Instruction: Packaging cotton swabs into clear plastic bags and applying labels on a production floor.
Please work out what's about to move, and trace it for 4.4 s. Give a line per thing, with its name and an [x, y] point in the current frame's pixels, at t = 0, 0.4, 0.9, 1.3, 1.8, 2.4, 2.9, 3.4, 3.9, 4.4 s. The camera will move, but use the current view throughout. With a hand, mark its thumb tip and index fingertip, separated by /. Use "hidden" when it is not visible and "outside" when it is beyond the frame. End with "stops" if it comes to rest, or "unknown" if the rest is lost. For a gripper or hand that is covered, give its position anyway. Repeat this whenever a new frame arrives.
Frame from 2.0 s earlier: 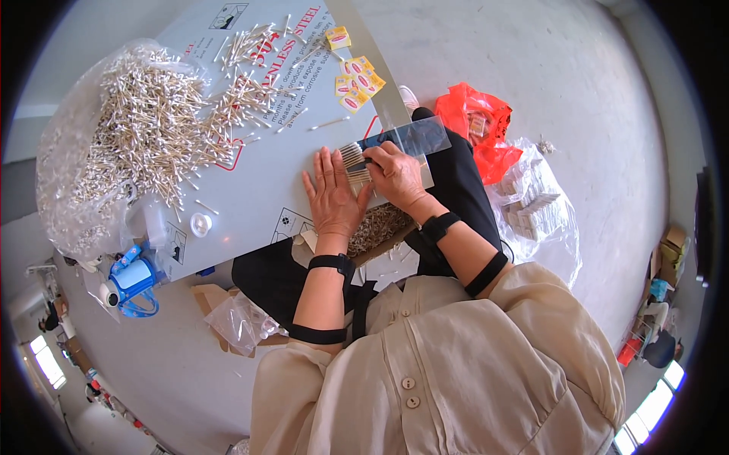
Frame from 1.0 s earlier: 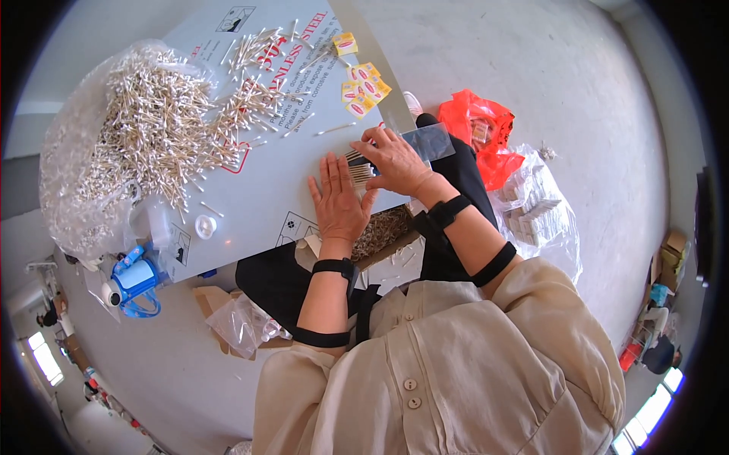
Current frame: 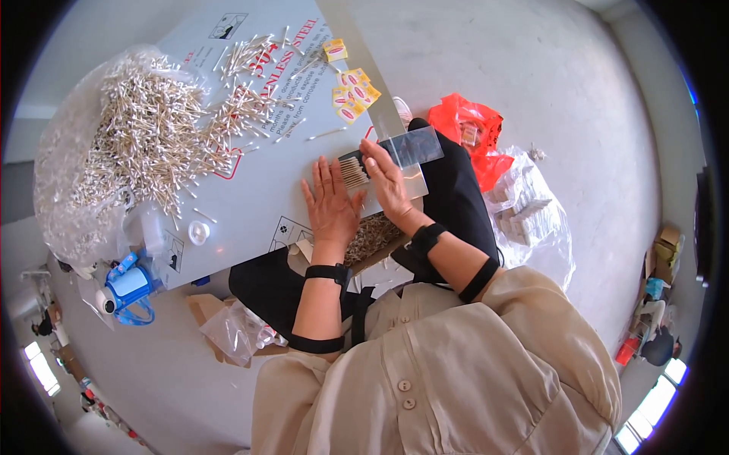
bunch of cotton swabs: [353, 172] [351, 172] [356, 168] [366, 162] [375, 157] [380, 157] [388, 157] [383, 162] [390, 159] [394, 157]
left hand: [360, 191]/[332, 160] [361, 191]/[330, 161] [368, 184]/[335, 156] [380, 176]/[346, 148] [387, 171]/[353, 143] [394, 179]/[366, 148] [387, 169]/[359, 141] [358, 152]/[336, 134] [403, 173]/[371, 143] [406, 180]/[386, 143]
right hand: [366, 161]/[361, 143] [366, 157]/[358, 143] [390, 164]/[392, 162] [383, 160]/[385, 158] [392, 156]/[395, 154] [391, 155]/[394, 154] [415, 135]/[421, 134] [406, 140]/[404, 142] stops

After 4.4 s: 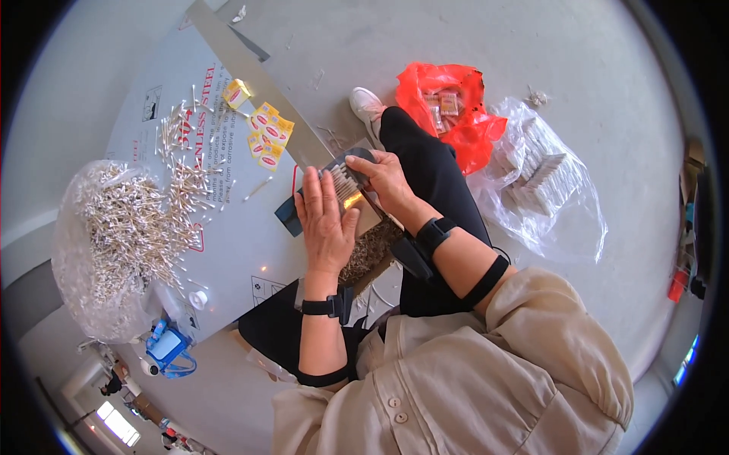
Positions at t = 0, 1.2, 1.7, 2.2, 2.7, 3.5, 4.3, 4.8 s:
left hand: [359, 205]/[324, 171] [375, 199]/[332, 169] [371, 208]/[337, 178] [338, 203]/[295, 188] unknown
right hand: [347, 158]/[345, 164] [353, 165]/[352, 170] [351, 166]/[350, 169] [351, 167]/[351, 170] [342, 156]/[342, 165] [341, 153]/[342, 168] [353, 170]/[365, 182] [353, 162]/[355, 169]

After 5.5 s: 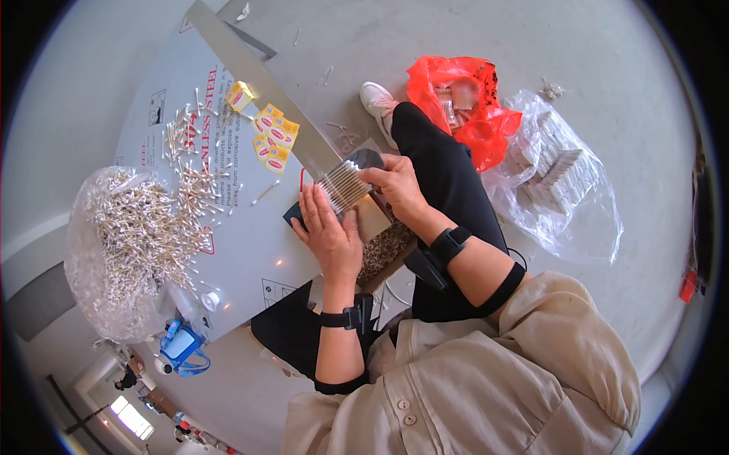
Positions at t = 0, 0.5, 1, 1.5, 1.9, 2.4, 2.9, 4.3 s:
single cotton swab: hidden hidden [333, 187] [325, 198] [322, 201] [313, 249] hidden hidden
left hand: [356, 209]/[313, 187] [323, 202]/[317, 201] [324, 202]/[319, 202] [308, 209]/[304, 208] [307, 214]/[303, 206] [302, 265]/[300, 264] [307, 219]/[302, 219] [291, 206]/[273, 188]
right hand: [359, 175]/[357, 174] [361, 170]/[358, 171] [354, 181]/[351, 170] [354, 178]/[351, 172] [354, 177]/[351, 170] [354, 176]/[353, 169] [355, 177]/[352, 169] [358, 149]/[356, 158]

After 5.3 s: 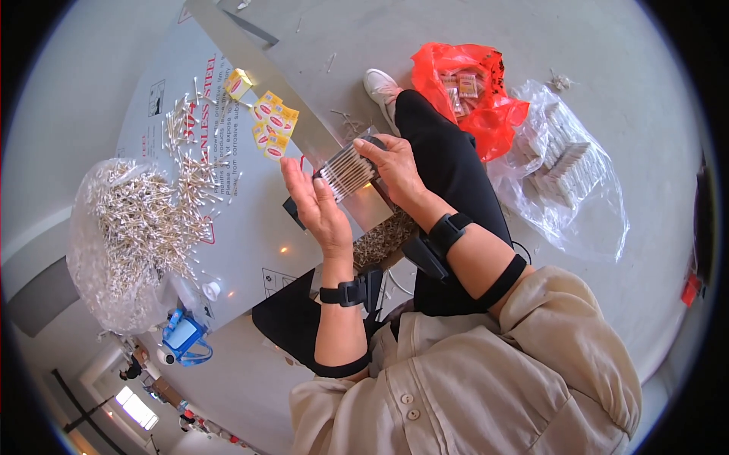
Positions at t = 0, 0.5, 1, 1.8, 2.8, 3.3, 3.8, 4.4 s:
left hand: [321, 179]/[291, 155] [350, 192]/[313, 158] [300, 185]/[279, 165] [366, 197]/[316, 173] [351, 196]/[302, 176] [318, 189]/[290, 169] [308, 182]/[286, 167] [287, 151]/[265, 148]
right hand: [355, 142]/[354, 150] [359, 137]/[355, 151] [353, 142]/[352, 152] [368, 145]/[368, 158] [365, 144]/[361, 157] [358, 139]/[357, 155] [365, 151]/[370, 166] [370, 148]/[370, 160]

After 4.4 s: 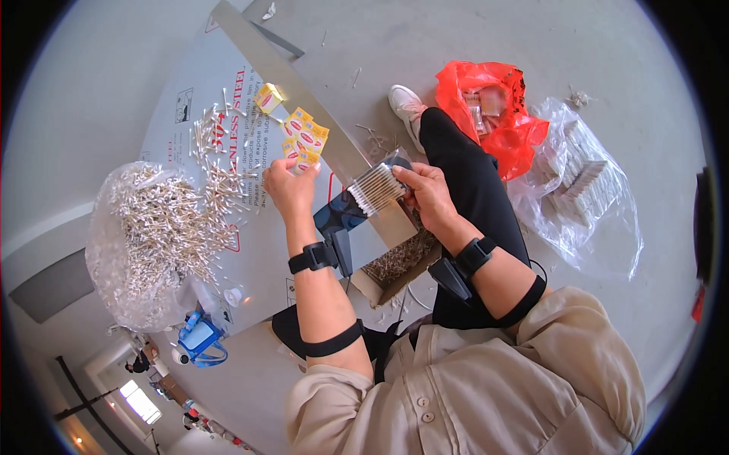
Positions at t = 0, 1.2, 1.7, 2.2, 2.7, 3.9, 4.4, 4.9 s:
yellow paper label: [305, 164] [338, 200] [348, 201] [362, 202] [366, 196] stops
left hand: [313, 167]/[290, 162] [331, 200]/[313, 192] [340, 200]/[320, 189] [351, 201]/[334, 189] [350, 195]/[331, 181] [349, 193]/[337, 176] stops
right hand: [394, 168]/[394, 179] [378, 171]/[378, 173] [378, 171]/[377, 173] [378, 170]/[378, 174] [383, 163]/[380, 175] stops

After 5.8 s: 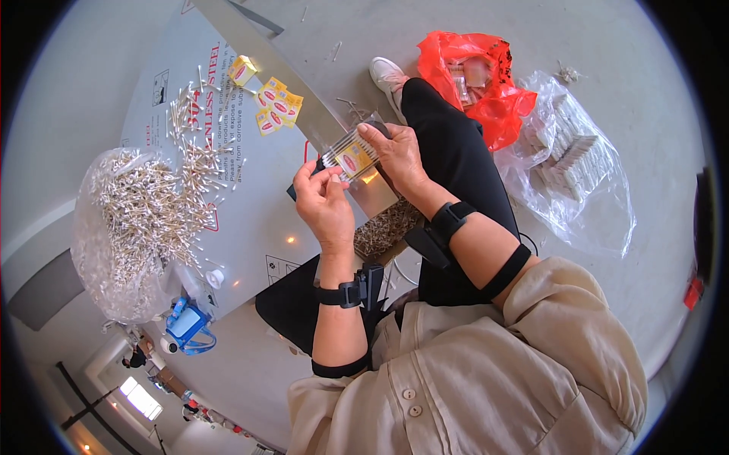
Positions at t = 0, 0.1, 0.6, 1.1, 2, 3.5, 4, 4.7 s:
left hand: [332, 176]/[315, 161] [332, 174]/[315, 162] [331, 175]/[316, 163] [384, 184]/[337, 153] [369, 176]/[315, 158] [369, 175]/[317, 155] [365, 193]/[323, 166] [366, 214]/[335, 180]
right hand: [359, 127]/[362, 143] [359, 127]/[362, 144] [360, 125]/[364, 143] [375, 131]/[379, 151] [363, 123]/[361, 134] [379, 136]/[387, 144] [406, 162]/[410, 159] outside

